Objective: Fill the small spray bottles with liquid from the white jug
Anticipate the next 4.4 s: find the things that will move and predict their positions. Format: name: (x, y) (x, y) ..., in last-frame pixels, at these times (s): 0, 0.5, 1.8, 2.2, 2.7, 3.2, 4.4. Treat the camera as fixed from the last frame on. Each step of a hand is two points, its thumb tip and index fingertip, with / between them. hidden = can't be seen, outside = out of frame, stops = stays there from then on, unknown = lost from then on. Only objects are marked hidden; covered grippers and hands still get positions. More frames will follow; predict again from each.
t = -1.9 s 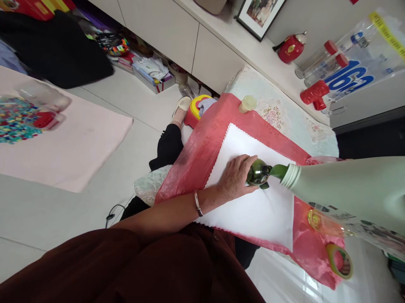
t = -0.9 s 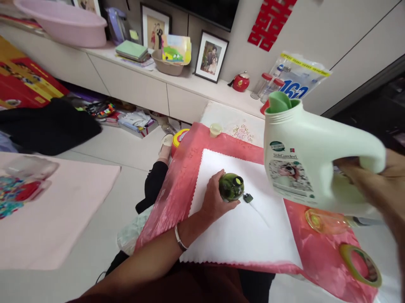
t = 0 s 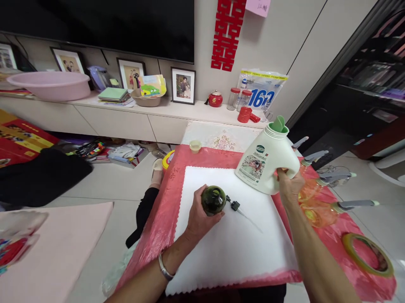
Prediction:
white detergent jug: (267, 160) hidden (247, 141) stops
dark green bottle: (213, 200) (212, 201) (212, 200) (213, 200) (218, 200) (220, 201) (249, 189)
left hand: (221, 211)/(205, 186) (219, 210)/(204, 187) (220, 210)/(204, 186) (221, 210)/(205, 186) (227, 211)/(210, 186) (231, 214)/(212, 187) (162, 195)/(158, 204)

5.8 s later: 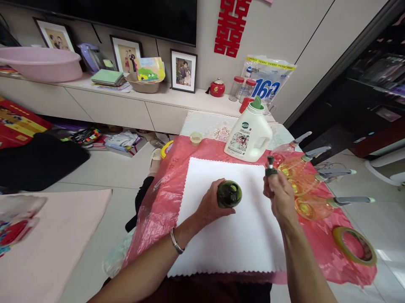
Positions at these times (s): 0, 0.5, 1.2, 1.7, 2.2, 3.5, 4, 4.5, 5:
black pump head with tube: (271, 169) (266, 161) (237, 185) (240, 187) (237, 186) (239, 185) (237, 186) stops
right hand: (269, 174)/(262, 172) (265, 165)/(256, 149) (233, 191)/(232, 179) (231, 191)/(230, 181) (230, 192)/(232, 181) (229, 192)/(252, 164) (227, 191)/(241, 166) (229, 192)/(240, 169) (231, 194)/(238, 172)

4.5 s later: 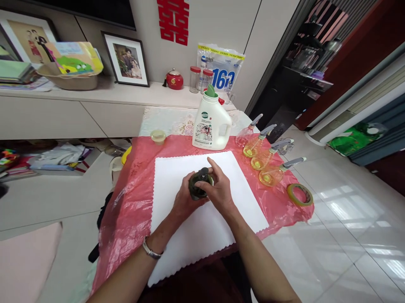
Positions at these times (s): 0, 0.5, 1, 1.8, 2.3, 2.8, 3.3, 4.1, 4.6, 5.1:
dark green bottle: (199, 186) (199, 185) (222, 185) (289, 194) (284, 194) (287, 195) stops
black pump head with tube: (204, 175) (205, 176) (239, 172) (316, 187) (309, 185) stops
left hand: (208, 197)/(194, 173) (208, 197)/(195, 175) (211, 203)/(196, 172) (199, 193)/(200, 179) (146, 189)/(141, 179) (124, 198)/(121, 209) (118, 200)/(120, 206) (119, 194)/(121, 204) (148, 176)/(146, 172) (159, 174)/(166, 164)
right hand: (198, 182)/(207, 158) (201, 184)/(204, 161) (229, 177)/(239, 162) (302, 183)/(316, 183) (296, 182)/(309, 182) (303, 197)/(316, 195) (256, 197)/(257, 203) (253, 187)/(255, 194) (239, 165)/(244, 170) (241, 164)/(244, 167)

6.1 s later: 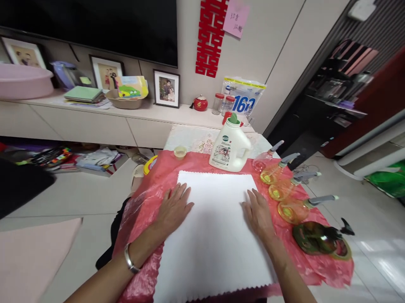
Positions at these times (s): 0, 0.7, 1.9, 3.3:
left hand: (190, 202)/(190, 190) (197, 211)/(204, 201) (193, 222)/(195, 198) (192, 220)/(198, 201)
right hand: (245, 202)/(247, 193) (218, 210)/(217, 198) (222, 229)/(233, 204) (226, 205)/(231, 187)

